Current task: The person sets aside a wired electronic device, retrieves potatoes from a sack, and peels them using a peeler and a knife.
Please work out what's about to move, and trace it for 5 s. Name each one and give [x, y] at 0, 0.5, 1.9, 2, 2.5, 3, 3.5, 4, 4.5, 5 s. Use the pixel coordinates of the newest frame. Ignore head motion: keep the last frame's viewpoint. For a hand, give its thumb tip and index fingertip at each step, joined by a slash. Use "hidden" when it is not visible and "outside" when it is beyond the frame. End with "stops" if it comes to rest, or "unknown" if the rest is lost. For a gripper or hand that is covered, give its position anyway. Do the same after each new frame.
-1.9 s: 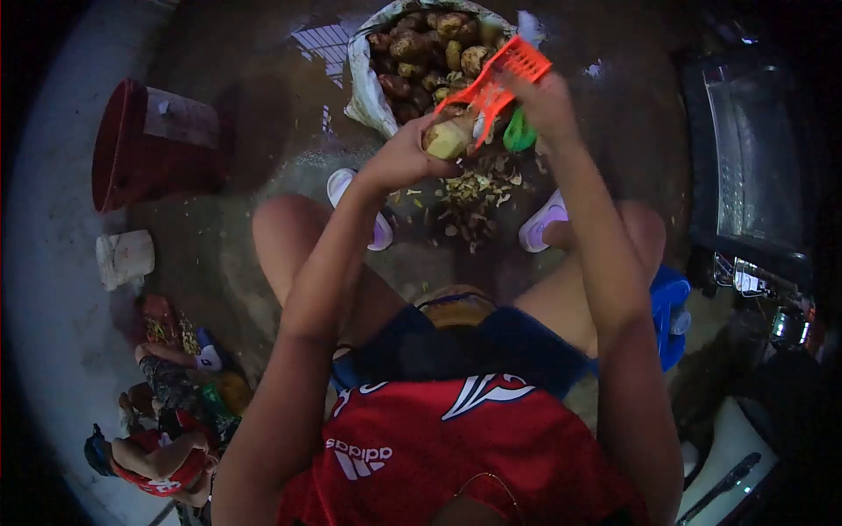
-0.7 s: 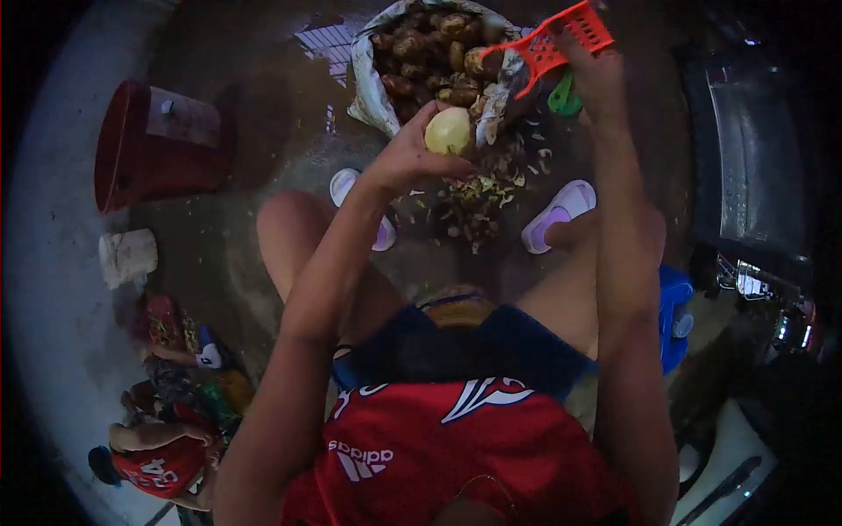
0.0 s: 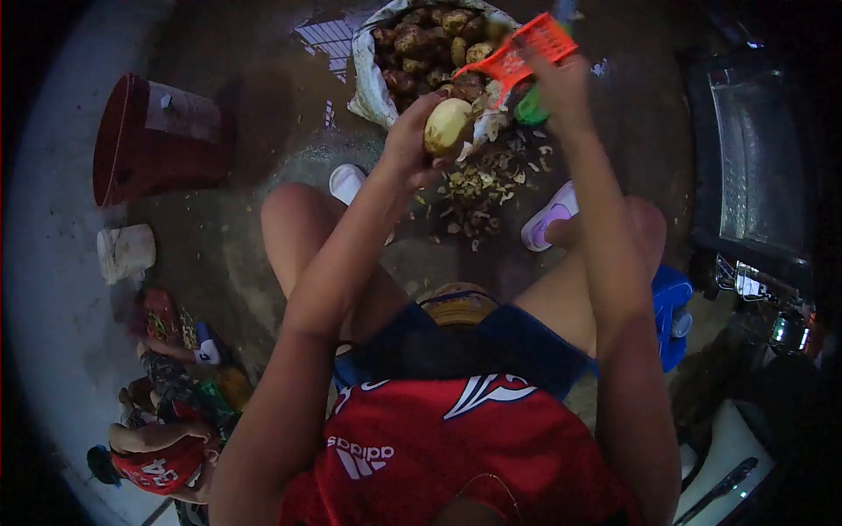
orange plastic peeler: [518, 57] [541, 48] [490, 92] [508, 73] [549, 52] [484, 90] [491, 84] [537, 49] [478, 86] [493, 83]
green-handled knife: [534, 103] [549, 89] [511, 137] [526, 118] [557, 92] [507, 131] [516, 126] [547, 100] [500, 126] [514, 130]
left hand: [438, 95]/[463, 106] [430, 95]/[454, 105] [447, 103]/[469, 112] [447, 105]/[470, 116] [462, 113]/[477, 113] [433, 88]/[467, 95] [443, 90]/[480, 102] [440, 95]/[473, 106] stops
right hand: [520, 45]/[520, 42] [538, 36]/[537, 35] [494, 70]/[496, 65] [506, 58]/[510, 58] [557, 41]/[550, 41] [481, 74]/[483, 73] [486, 69]/[486, 69] [531, 42]/[541, 37] [477, 69]/[477, 66] [490, 69]/[495, 65]

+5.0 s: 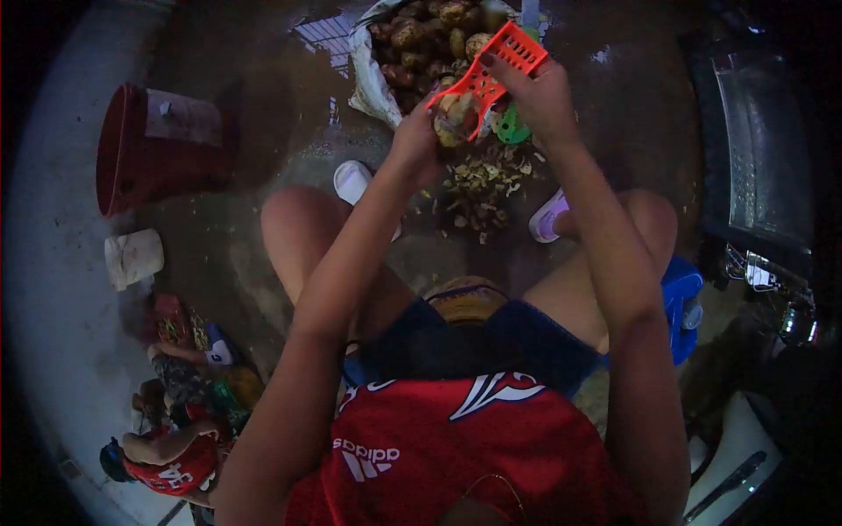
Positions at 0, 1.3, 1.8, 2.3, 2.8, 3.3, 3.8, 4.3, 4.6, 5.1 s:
orange plastic peeler: [491, 74] [489, 68] [531, 34] [479, 85] [514, 50] [482, 74] [513, 55] [501, 64] [476, 83] [513, 50]
green-handled knife: [514, 121] [516, 110] [537, 83] [504, 129] [533, 103] [508, 118] [531, 104] [523, 113] [500, 125] [532, 99]
left hand: [437, 88]/[469, 93] [475, 152]/[474, 117] [468, 146]/[469, 113] [422, 87]/[463, 89] [420, 86]/[460, 92] [423, 82]/[462, 82] [425, 94]/[456, 93] [418, 82]/[451, 91] stops
right hand: [486, 59]/[492, 54] [484, 53]/[489, 48] [526, 28]/[528, 27] [474, 72]/[475, 64] [518, 37]/[524, 33] [476, 62]/[480, 57] [513, 38]/[514, 44] [508, 44]/[515, 57] [469, 68]/[472, 64] [515, 38]/[516, 36]

